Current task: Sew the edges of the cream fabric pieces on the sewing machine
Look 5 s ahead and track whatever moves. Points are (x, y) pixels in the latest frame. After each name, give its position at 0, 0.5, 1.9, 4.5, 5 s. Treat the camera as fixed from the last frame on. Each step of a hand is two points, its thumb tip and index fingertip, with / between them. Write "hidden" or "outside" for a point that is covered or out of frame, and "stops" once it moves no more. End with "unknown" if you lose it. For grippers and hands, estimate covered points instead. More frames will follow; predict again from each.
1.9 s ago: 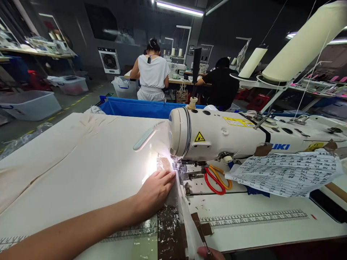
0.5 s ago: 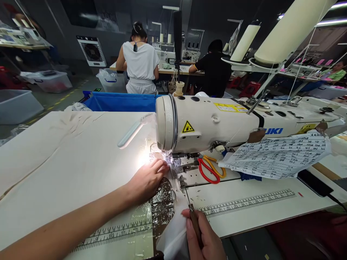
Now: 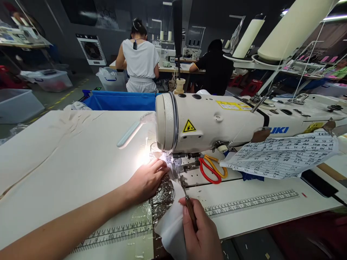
wooden-handled awl: (189, 207) (184, 197) (179, 189) (175, 180) (180, 206)
cream fabric piece: (172, 222) (169, 214) (164, 192) (164, 189) (164, 205)
left hand: (166, 173)/(170, 172) (165, 175)/(170, 175) (164, 164)/(166, 170) unknown
right hand: (186, 207)/(178, 204) (182, 200)/(176, 198) (184, 196)/(179, 185) (180, 191)/(176, 179) (186, 213)/(178, 200)

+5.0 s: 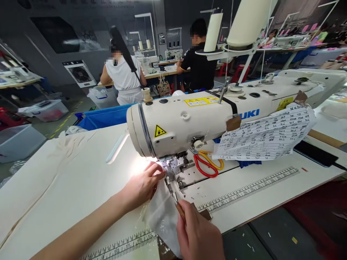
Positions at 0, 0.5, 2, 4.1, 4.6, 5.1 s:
wooden-handled awl: (178, 207) (190, 227) (174, 204) hidden hidden (188, 224)
cream fabric piece: (163, 209) (170, 217) (170, 207) (153, 170) (152, 168) (149, 162)
left hand: (157, 178)/(166, 176) (161, 186)/(171, 177) (164, 197)/(169, 179) (164, 197)/(169, 181) (165, 199)/(169, 182) (163, 190)/(167, 179)
right hand: (184, 213)/(176, 202) (199, 237)/(187, 219) (186, 215)/(172, 197) unknown

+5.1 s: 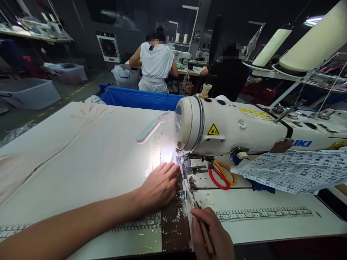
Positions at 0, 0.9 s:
left hand: (176, 184)/(180, 176) (174, 178)/(176, 175)
right hand: (193, 218)/(187, 214) (181, 196)/(177, 185)

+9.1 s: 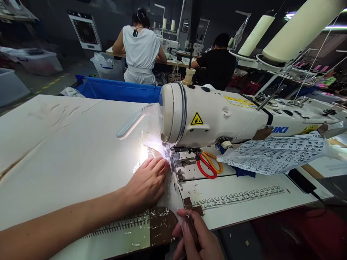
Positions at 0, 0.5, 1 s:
left hand: (162, 181)/(169, 170) (162, 168)/(164, 166) (164, 160)/(164, 164)

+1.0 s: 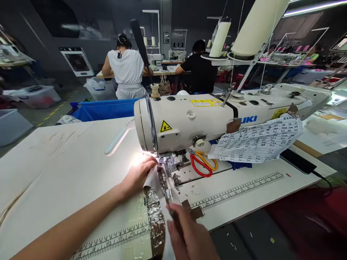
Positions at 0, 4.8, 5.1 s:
wooden-handled awl: (172, 212) hidden (186, 212)
cream fabric piece: (164, 199) (172, 229) (167, 226)

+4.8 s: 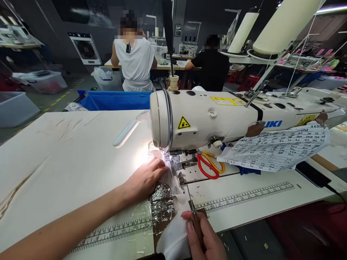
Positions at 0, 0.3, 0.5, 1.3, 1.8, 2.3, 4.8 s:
wooden-handled awl: hidden (191, 213) (189, 208) (182, 193) (181, 192) (162, 195) (173, 175)
cream fabric piece: (176, 227) (171, 225) (171, 221) (167, 213) (165, 210) (159, 214) (159, 185)
left hand: (161, 171)/(169, 170) (162, 170)/(168, 166) (161, 171)/(168, 169) (162, 170)/(168, 169) (162, 172)/(167, 170) (164, 173)/(164, 171) (161, 160)/(160, 164)

